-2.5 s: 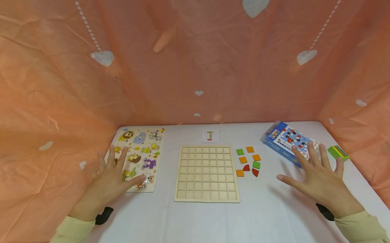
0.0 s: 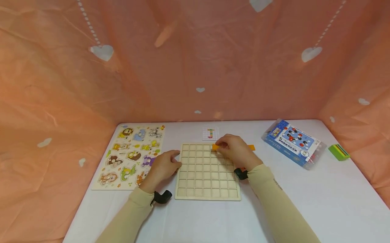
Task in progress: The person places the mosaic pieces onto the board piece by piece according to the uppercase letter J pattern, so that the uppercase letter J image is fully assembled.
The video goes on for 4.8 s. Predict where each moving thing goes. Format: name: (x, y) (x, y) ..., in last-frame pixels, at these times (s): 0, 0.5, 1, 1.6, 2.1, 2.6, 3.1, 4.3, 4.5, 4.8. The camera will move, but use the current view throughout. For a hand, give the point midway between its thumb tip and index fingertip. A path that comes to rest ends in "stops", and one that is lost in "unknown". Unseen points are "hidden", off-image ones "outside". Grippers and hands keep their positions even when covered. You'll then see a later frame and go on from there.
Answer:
orange square tile: (215, 148) (200, 152) stops
right hand: (214, 148) (198, 152) (197, 153) (197, 153) (197, 154) (197, 153) (239, 152) (257, 163) stops

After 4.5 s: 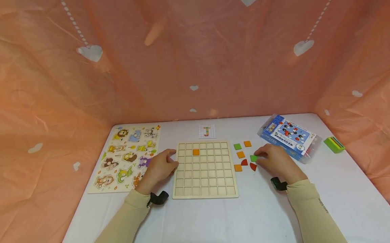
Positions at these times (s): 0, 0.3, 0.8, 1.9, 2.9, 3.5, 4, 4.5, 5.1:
green square tile: (254, 159) (253, 158) (241, 153) (203, 151) stops
right hand: (253, 160) (252, 159) (240, 154) (202, 153) (202, 152) (233, 144) (245, 144) (245, 145) (239, 145)

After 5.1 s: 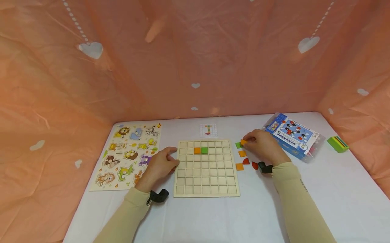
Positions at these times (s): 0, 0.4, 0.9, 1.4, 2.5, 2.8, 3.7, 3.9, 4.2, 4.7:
orange square tile: (244, 142) (224, 146) (213, 149) stops
right hand: (241, 143) (222, 147) (210, 150) (209, 150) (208, 151) (209, 151) (241, 153) stops

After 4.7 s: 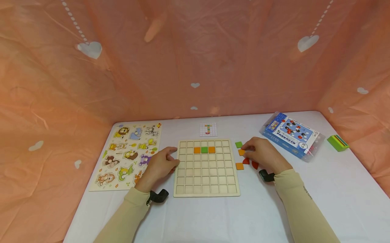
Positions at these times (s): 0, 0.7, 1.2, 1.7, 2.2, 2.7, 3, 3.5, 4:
orange square tile: (242, 153) (218, 151) (207, 155) stops
right hand: (240, 154) (218, 152) (205, 156) (203, 158) (203, 157) (204, 157) (204, 157) (225, 148) (237, 145)

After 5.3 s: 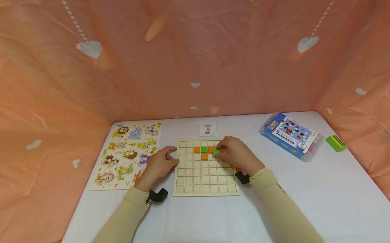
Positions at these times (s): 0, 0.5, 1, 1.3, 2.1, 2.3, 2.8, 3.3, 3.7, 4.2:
green square tile: (216, 152) (205, 161) stops
orange square tile: (239, 166) (239, 166) (239, 166) (239, 166) (239, 166) (239, 166) (238, 165) (239, 164) (231, 160) (208, 167)
right hand: (214, 153) (203, 163) (203, 164) (202, 164) (213, 155) (228, 153) (237, 166) (238, 166) (230, 162) (206, 170)

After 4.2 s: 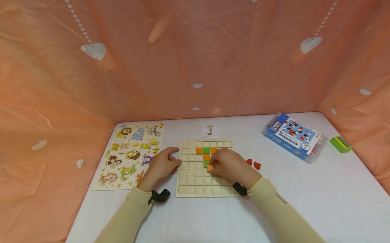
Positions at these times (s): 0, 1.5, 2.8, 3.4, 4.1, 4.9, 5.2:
red quarter-circle tile: (257, 165) (257, 165) hidden (257, 165) (254, 165) (211, 175) (209, 178)
right hand: (208, 171) (205, 174) (234, 169) (257, 170) (250, 167) (208, 178) (205, 181)

